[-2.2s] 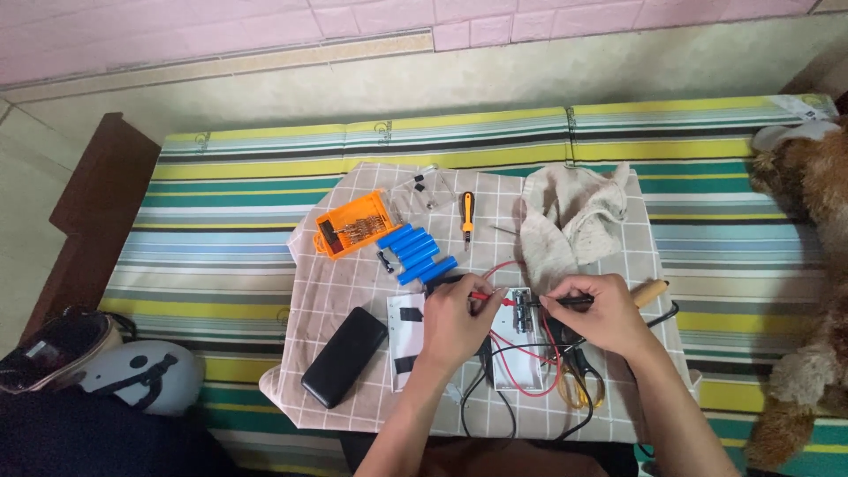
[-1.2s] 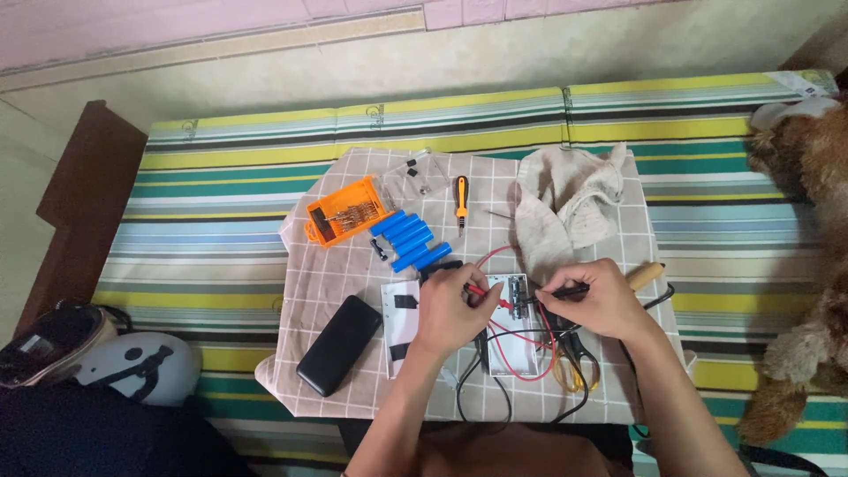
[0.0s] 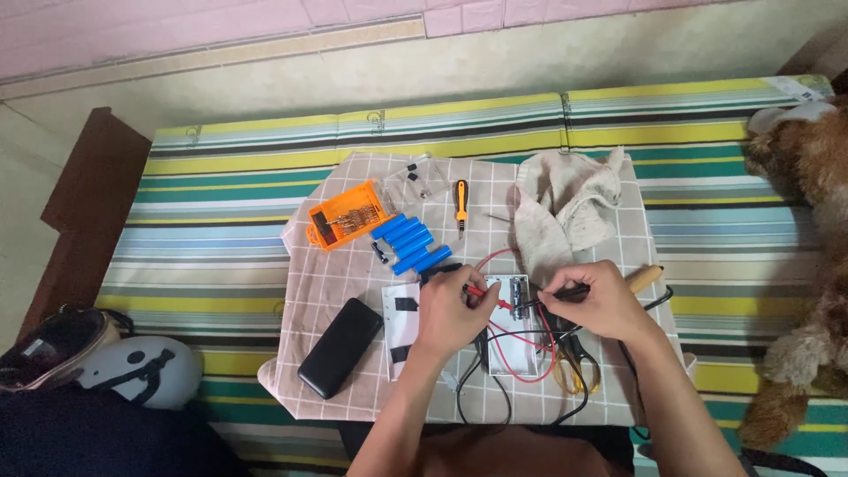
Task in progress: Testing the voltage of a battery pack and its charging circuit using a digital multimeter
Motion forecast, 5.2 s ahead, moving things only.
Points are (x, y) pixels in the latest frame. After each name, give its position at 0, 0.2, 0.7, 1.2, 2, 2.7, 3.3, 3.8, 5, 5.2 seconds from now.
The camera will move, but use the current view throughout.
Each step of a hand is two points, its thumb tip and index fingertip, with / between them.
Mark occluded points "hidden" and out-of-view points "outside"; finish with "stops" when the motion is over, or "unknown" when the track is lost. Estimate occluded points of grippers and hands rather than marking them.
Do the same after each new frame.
right hand: (539, 304)/(540, 296) (541, 302)/(541, 294) (541, 302)/(542, 294) (542, 303)/(543, 295) (541, 304)/(547, 303) (535, 294)/(546, 294) (539, 284)/(547, 279) (538, 282)/(547, 282) (539, 286)/(553, 287) (540, 288)/(556, 289)

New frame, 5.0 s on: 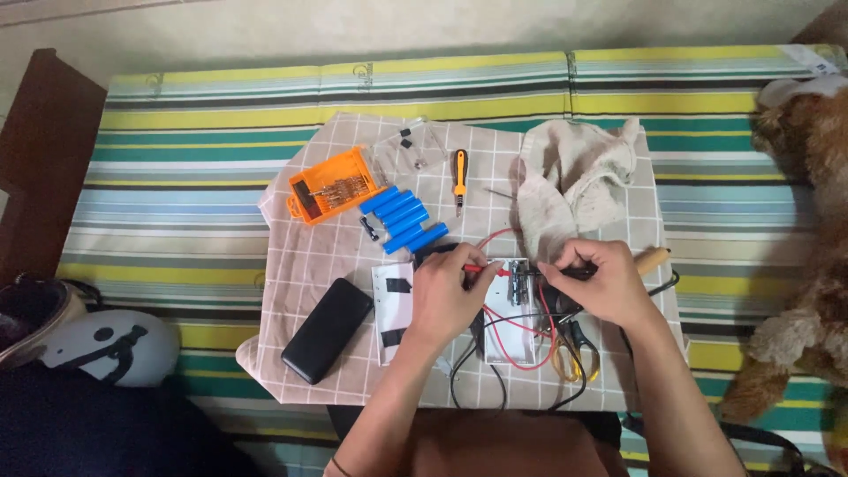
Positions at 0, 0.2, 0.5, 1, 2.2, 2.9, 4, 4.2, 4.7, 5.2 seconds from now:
right hand: (543, 271)/(559, 272) (544, 273)/(561, 275) (544, 272)/(561, 276) (544, 275)/(560, 275) (546, 282)/(560, 281) (541, 280)/(557, 278) (543, 259)/(555, 262) (542, 259)/(554, 263) (543, 257)/(554, 258) (547, 251)/(557, 256)

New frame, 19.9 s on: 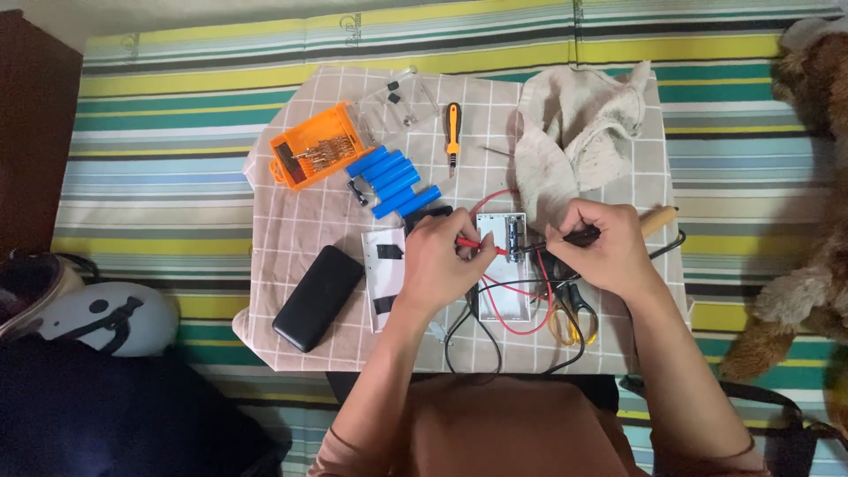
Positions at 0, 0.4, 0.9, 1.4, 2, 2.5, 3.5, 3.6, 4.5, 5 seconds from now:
right hand: (547, 232)/(565, 237) (547, 234)/(565, 238) (548, 231)/(565, 237) (546, 233)/(564, 239) (548, 221)/(565, 226) (548, 224)/(563, 229) (547, 215)/(560, 220) stops

